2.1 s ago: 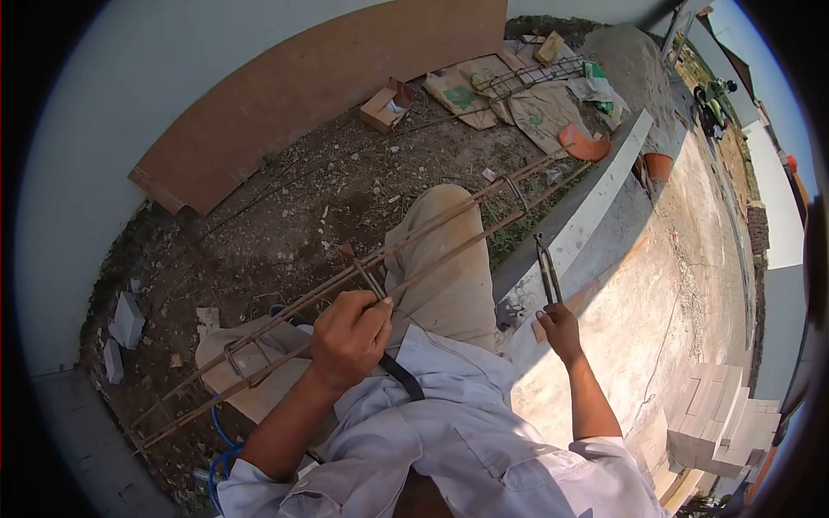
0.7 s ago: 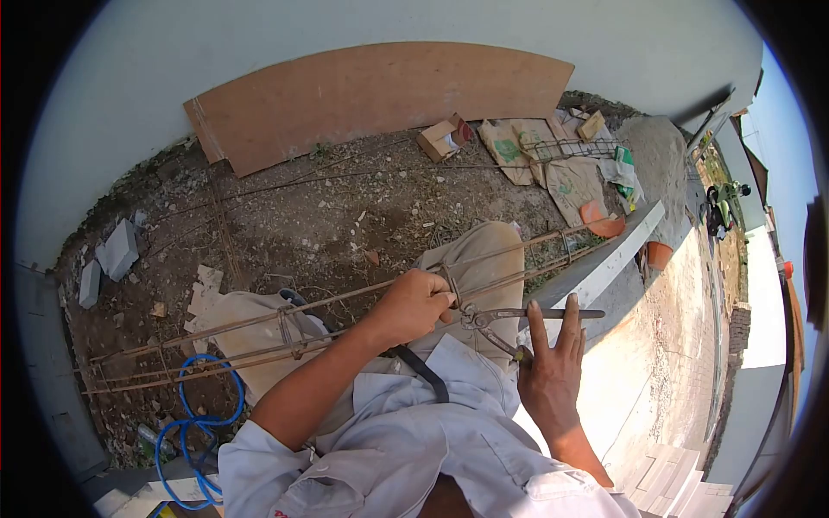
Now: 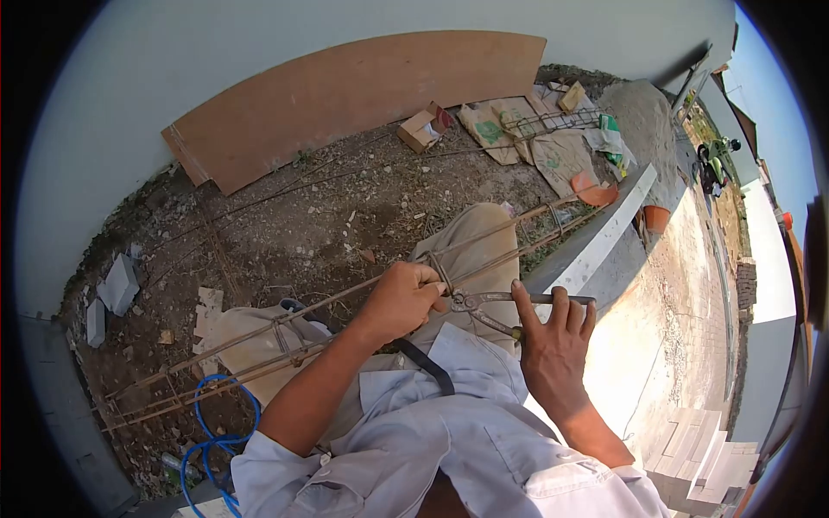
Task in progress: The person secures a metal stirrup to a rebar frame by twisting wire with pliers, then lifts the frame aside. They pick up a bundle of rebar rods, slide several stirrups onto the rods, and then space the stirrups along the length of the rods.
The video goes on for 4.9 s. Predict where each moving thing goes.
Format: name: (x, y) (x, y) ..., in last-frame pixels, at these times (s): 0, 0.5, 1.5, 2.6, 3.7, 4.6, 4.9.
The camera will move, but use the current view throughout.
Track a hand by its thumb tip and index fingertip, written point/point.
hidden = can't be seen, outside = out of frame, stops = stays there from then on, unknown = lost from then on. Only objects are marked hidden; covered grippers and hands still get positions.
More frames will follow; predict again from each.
rebar frame with tied stirrups: (382, 295) (380, 298) (386, 312) stops
long-handled steel pliers: (499, 311) (486, 317) (487, 336) (488, 351) (492, 354) (557, 307) (551, 305)
left hand: (442, 288)/(442, 298) (441, 287)/(443, 297) (504, 348)/(499, 339) (500, 361)/(497, 351) (496, 361)/(500, 345) (549, 413)/(565, 325) (573, 423)/(589, 318)
right hand: (533, 330)/(521, 286) (519, 341)/(520, 318) (505, 379)/(521, 348) (506, 404)/(512, 395) (509, 397)/(510, 393) (550, 324)/(557, 330) (545, 317)/(556, 317)

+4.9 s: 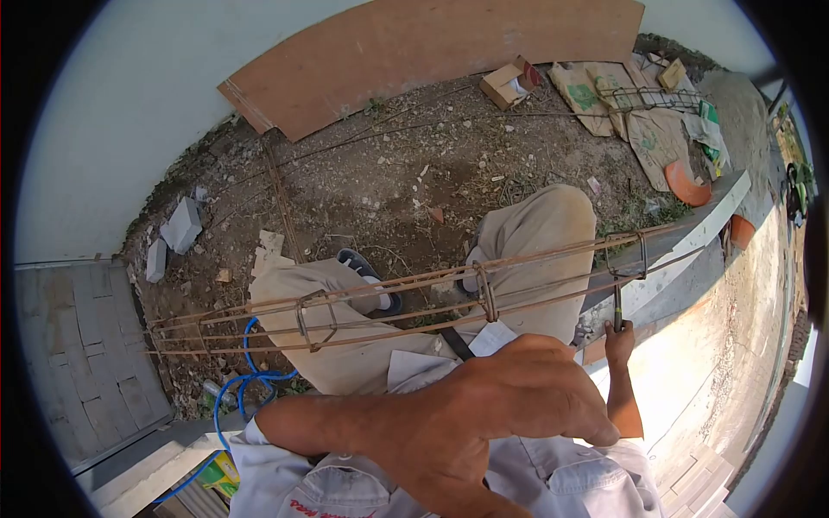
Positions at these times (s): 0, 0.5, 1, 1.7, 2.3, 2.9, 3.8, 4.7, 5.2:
rebar frame with tied stirrups: (421, 303) (421, 303) (438, 295) (437, 295) (438, 293) (440, 298) (426, 299) stops
left hand: outside/(612, 449) (504, 333)/(510, 281) (453, 303)/(452, 258) (455, 305)/(456, 261) (454, 307)/(451, 263) (457, 304)/(451, 261) (415, 334)/(421, 268) (401, 344)/(407, 275) (385, 332)/(408, 269)
right hand: (607, 322)/(619, 325) (618, 326)/(618, 327) (649, 311)/(649, 314) (639, 299)/(633, 306) (650, 287)/(650, 293) (636, 284)/(635, 290) (634, 290)/(636, 289) (641, 287)/(642, 281) (633, 291)/(635, 283)

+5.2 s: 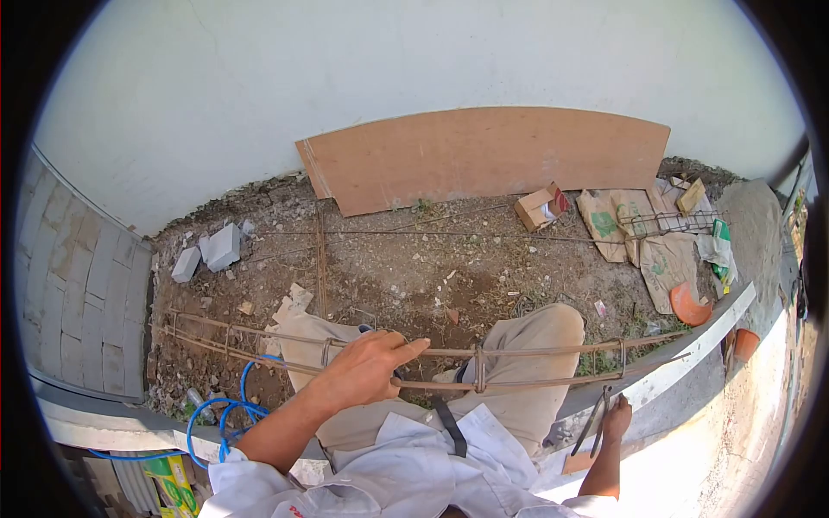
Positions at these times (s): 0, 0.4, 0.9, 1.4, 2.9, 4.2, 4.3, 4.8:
rebar frame with tied stirrups: (427, 368) (434, 152) (454, 75) (496, 63) (483, 63) stops
thin piece of tie wire: hidden hidden hidden hidden hidden (665, 395) (665, 395) (645, 394)
left hand: (393, 384)/(424, 340) (364, 197)/(397, 120) (447, 62)/(435, 30) (492, 37)/(471, 16) (484, 81)/(459, 54) (323, 345)/(321, 320) (325, 346)/(324, 320) (334, 338)/(335, 313)
right hand: (617, 402)/(620, 395) (618, 400)/(621, 395) (620, 400)/(620, 395) (619, 401)/(620, 394) (618, 398)/(617, 397) (613, 342)/(618, 338) (624, 347)/(634, 340) (632, 412)/(633, 408)

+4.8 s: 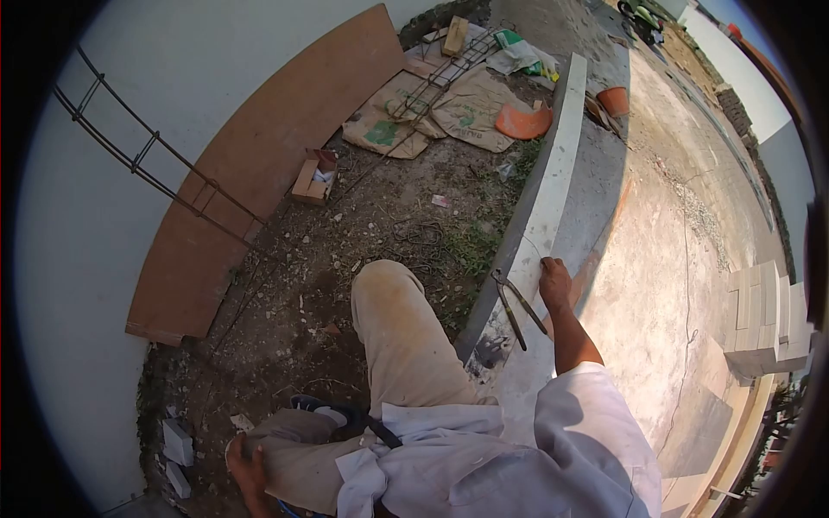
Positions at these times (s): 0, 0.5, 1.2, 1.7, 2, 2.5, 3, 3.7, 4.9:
bundle of straight rebar rods: (224, 387) (224, 387) (224, 387) (338, 444) (322, 450) (292, 476) (275, 490) (241, 430) (261, 451)
left hand: (258, 454)/(241, 437) (262, 459)/(242, 440) (269, 484)/(265, 483) (345, 458)/(344, 457) (314, 467)/(325, 464) (300, 501)/(313, 505) (295, 517)/outside outside outside
right hand: (544, 267)/(542, 262) (548, 276)/(550, 270) (456, 248)/(458, 227) (352, 322)/(338, 303) (354, 320)/(345, 303) (358, 319)/(349, 302) (356, 321)/(346, 303) (197, 461)/(205, 456) (164, 435)/(172, 439)

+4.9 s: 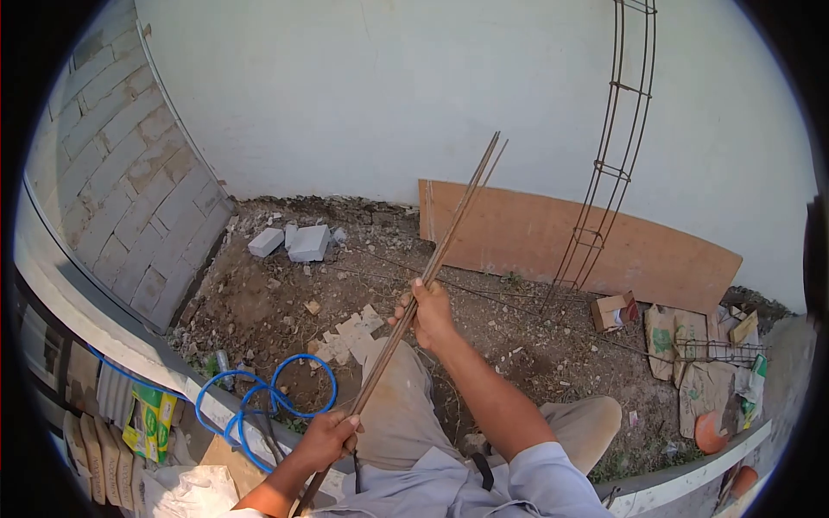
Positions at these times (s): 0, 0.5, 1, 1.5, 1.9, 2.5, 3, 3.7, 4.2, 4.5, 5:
bundle of straight rebar rods: (382, 360) (364, 430) (389, 411) (534, 403) (577, 431) (563, 403) (571, 353) (569, 326) (567, 337) (570, 343) (574, 349)
bunch of metal stirrups: hidden hidden hidden hidden (616, 427) (616, 427) (616, 427) (592, 403) (582, 396) (581, 403) (579, 414)
left hand: (356, 418)/(360, 434) (347, 455)/(335, 459) (336, 430)/(314, 429) (412, 413)/(382, 412) (470, 427)/(442, 427) (460, 394)/(433, 395) (454, 373)/(431, 376) (444, 357)/(423, 364) (441, 364)/(427, 371) stops
right hand: (417, 279)/(413, 288) (429, 363)/(422, 371) (457, 389)/(448, 406) (584, 409)/(601, 395) (614, 442)/(629, 429) (595, 474)/(613, 466) (565, 450)/(566, 450) (561, 412)/(564, 411) (555, 408)/(566, 407) (552, 422)/(559, 422) (558, 430)/(562, 435)

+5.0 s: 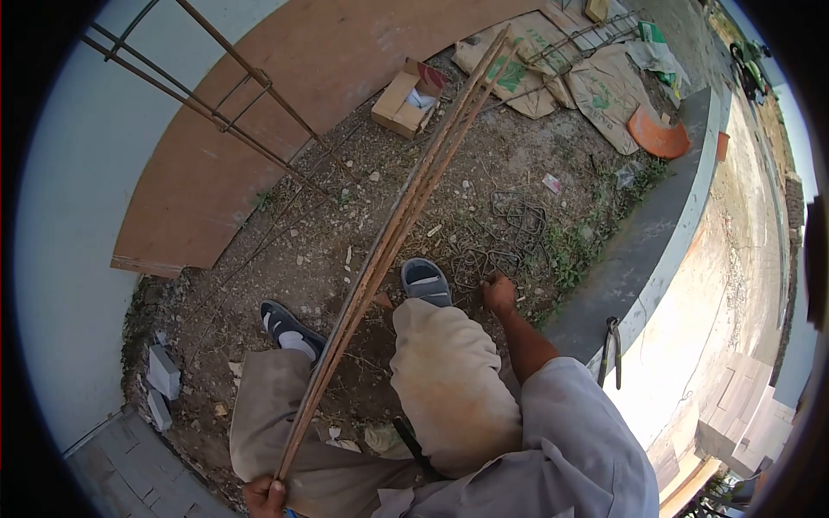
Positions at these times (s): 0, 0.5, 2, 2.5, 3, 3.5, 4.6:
bundle of straight rebar rods: (382, 253) (369, 245) (359, 241) (362, 238) (362, 242) (355, 242) (350, 241)
bunch of metal stirrups: (484, 265) (482, 256) (513, 230) (504, 238) (506, 231) (495, 226) (497, 226)
right hand: (482, 283)/(490, 280) (469, 270)/(475, 262) (516, 232)/(529, 236) (502, 245)/(508, 237) (513, 227)/(518, 222) (507, 215)/(504, 212) (505, 232)/(502, 226)

